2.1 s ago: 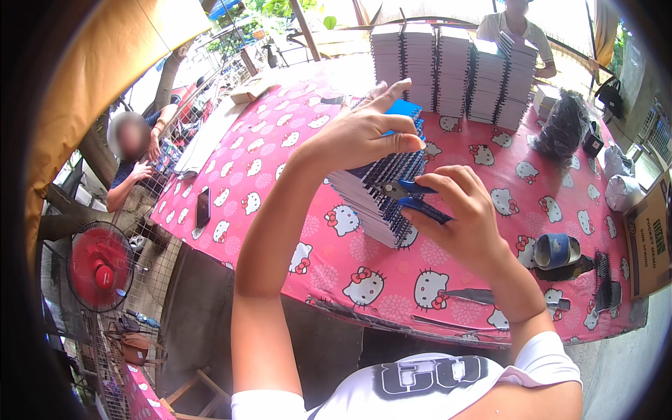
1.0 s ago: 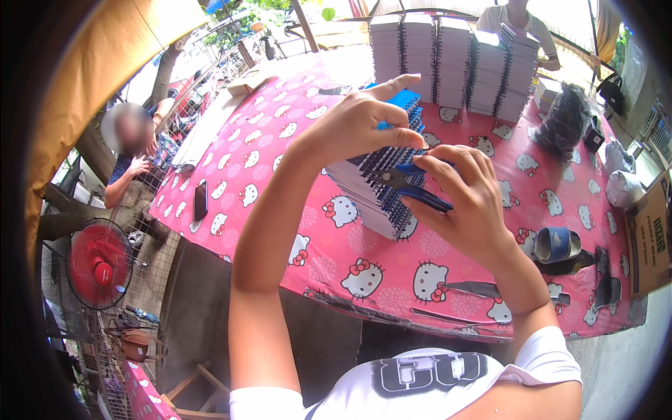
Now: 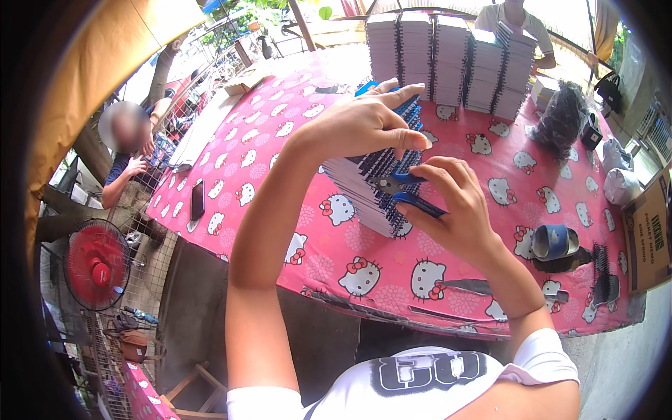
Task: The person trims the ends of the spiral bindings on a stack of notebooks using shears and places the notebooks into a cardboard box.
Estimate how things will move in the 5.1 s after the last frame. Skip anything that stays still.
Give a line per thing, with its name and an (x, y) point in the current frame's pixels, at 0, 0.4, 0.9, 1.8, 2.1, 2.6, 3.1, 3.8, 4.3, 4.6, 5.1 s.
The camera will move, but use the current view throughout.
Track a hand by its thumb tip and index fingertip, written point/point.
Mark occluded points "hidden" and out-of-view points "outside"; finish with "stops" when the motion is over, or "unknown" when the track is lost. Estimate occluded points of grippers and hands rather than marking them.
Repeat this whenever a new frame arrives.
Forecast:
blue-handled cutting pliers: (402, 189) (409, 197) (403, 193) (405, 206) (404, 200) (409, 204) (412, 213) stops
right hand: (406, 204)/(418, 172) (405, 212)/(413, 181) (405, 210)/(420, 178) (405, 214)/(405, 200) (403, 215)/(414, 186) (410, 220)/(422, 186) (407, 230)/(415, 199) (410, 227)/(421, 197) (410, 225)/(416, 212) (407, 224)/(417, 199) (412, 229)/(422, 200)

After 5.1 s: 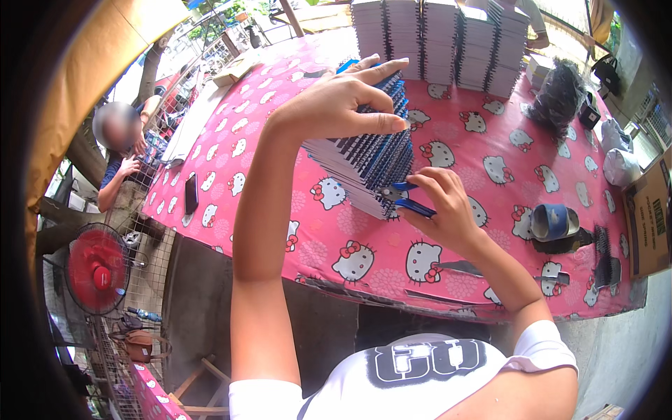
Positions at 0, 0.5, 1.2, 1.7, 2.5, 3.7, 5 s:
left hand: (397, 129)/(381, 123) (396, 130)/(386, 121) (394, 121)/(380, 120) (392, 124)/(377, 120) (393, 125)/(381, 119) (373, 186)/(373, 182) (375, 188)/(380, 181)
right hand: (403, 210)/(412, 180) (407, 213)/(413, 184) (408, 213)/(409, 190) (405, 208)/(410, 190) (405, 204)/(408, 210) (401, 214)/(409, 185) (404, 216)/(409, 192)

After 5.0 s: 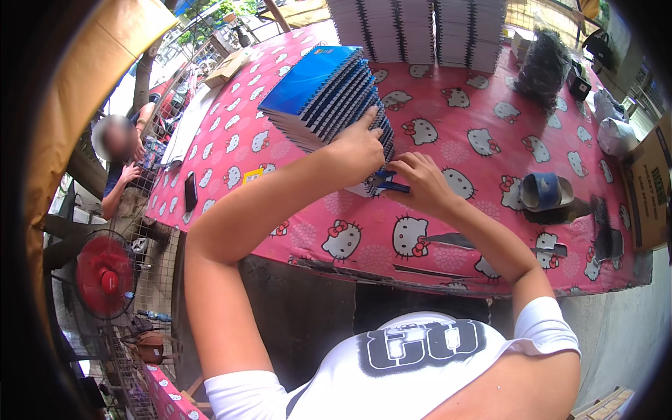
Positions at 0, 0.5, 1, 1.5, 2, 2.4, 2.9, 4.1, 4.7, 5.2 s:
left hand: (356, 167)/(362, 160) (356, 175)/(365, 166) (363, 176)/(371, 169) (362, 178)/(367, 171) (367, 180)/(372, 171) (364, 181)/(369, 171) (365, 184)/(370, 172) (365, 185)/(371, 172) (367, 186)/(373, 175) (367, 192)/(374, 178)
right hand: (388, 193)/(390, 169) (396, 194)/(399, 170) (389, 194)/(397, 179) (389, 189)/(399, 187) (391, 193)/(399, 187) (393, 197)/(396, 175) (397, 199)/(401, 178) (390, 202)/(398, 184) (395, 206)/(399, 181) (392, 203)/(403, 188)

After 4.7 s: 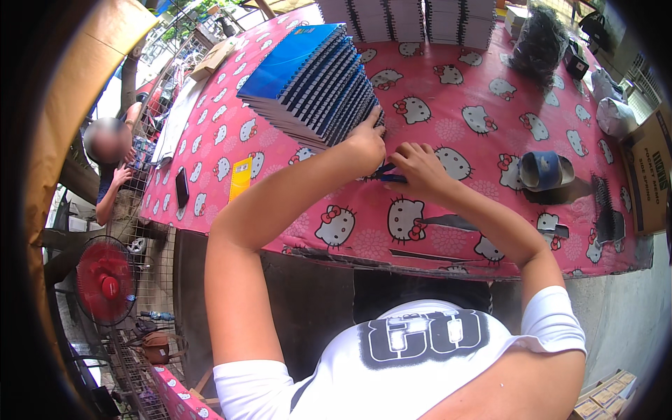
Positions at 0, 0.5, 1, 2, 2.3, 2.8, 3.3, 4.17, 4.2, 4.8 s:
blue-handled cutting pliers: (386, 174) (386, 173) (382, 177) (420, 178) stops
stack of blue spiral notebooks: (318, 96) (318, 96) (318, 96) (318, 96) (322, 101) (310, 107) (330, 104) (333, 109) (335, 109) (327, 110)
left hand: (359, 169)/(365, 157) (359, 175)/(366, 159) (359, 175)/(365, 159) (334, 189)/(313, 151) (348, 178)/(328, 149) (343, 182)/(334, 154) (390, 201)/(358, 162) (306, 151)/(324, 147) (309, 156)/(328, 151) (269, 158)/(273, 146)
right hand: (389, 188)/(392, 162) (385, 184)/(397, 169) (391, 189)/(392, 163) (407, 155)/(403, 120) (387, 144)/(375, 117) (368, 157)/(377, 132) (380, 108)/(367, 119) (407, 126)/(376, 137) (407, 121)/(376, 133) (397, 96)/(392, 95)

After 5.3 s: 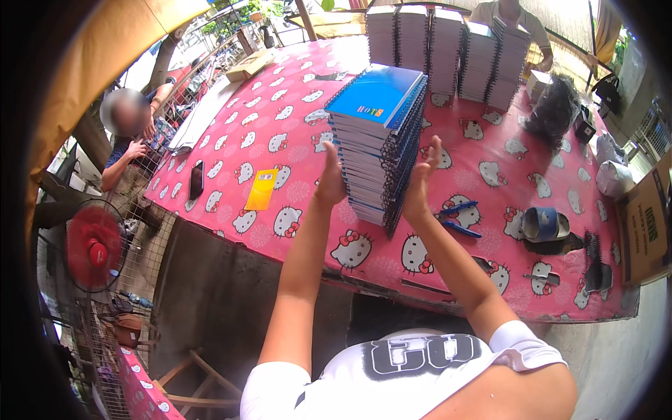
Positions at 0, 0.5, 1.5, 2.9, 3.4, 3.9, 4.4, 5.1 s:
blue-handled cutting pliers: (449, 216) (449, 216) (455, 211) (433, 147) (425, 149) (423, 157) (424, 163) (424, 169)
bunch of black spiral wire offcuts: hidden hidden hidden hidden (367, 158) (363, 158) (360, 162) (364, 173)
left hand: (329, 144)/(364, 141) (300, 133)/(329, 120) (381, 165)/(351, 146) (387, 150)/(372, 152) (387, 147)/(367, 149) (387, 150)/(362, 142) (389, 156)/(363, 146) (391, 169)/(364, 156)
right hand: (425, 165)/(437, 138) (431, 160)/(439, 122) (455, 224)/(454, 203) (420, 165)/(458, 145) (418, 171)/(454, 156) (417, 179)/(452, 163) (413, 180)/(450, 168) (411, 180)/(445, 163)

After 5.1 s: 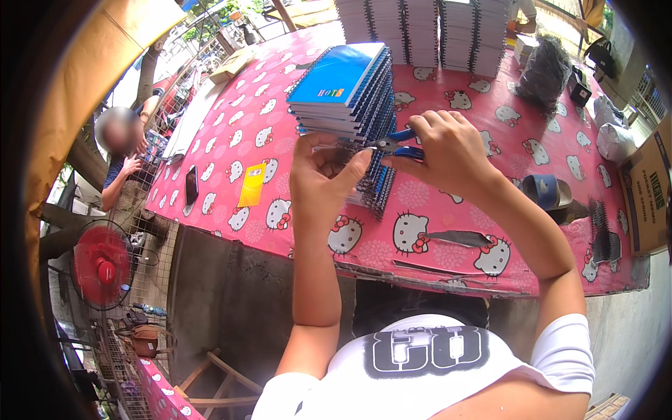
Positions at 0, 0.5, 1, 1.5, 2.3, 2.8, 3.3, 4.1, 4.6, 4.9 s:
blue-handled cutting pliers: (396, 145) (393, 153) (398, 160) (401, 164) (394, 171) (396, 172) (397, 175) (396, 182) stops
bunch of black spiral wire offcuts: (335, 157) (333, 157) (332, 163) (331, 168) (339, 174) (343, 178) (343, 177) (346, 188) (344, 191) (350, 192)
left hand: (362, 150)/(335, 140) (358, 152)/(333, 143) (357, 158)/(331, 147) (356, 164)/(329, 151) (364, 173)/(340, 162) (366, 179)/(344, 166) (364, 178)/(340, 168) (368, 187)/(345, 174) (367, 190)/(344, 180) (371, 192)/(349, 182)
right hand: (387, 158)/(422, 137) (391, 168)/(427, 155) (395, 175)/(427, 159) (392, 180)/(427, 164) (391, 187)/(422, 173) (391, 188)/(421, 172) (395, 187)/(425, 178) (396, 197)/(423, 184) (394, 201)/(422, 187) (393, 195)/(418, 181)

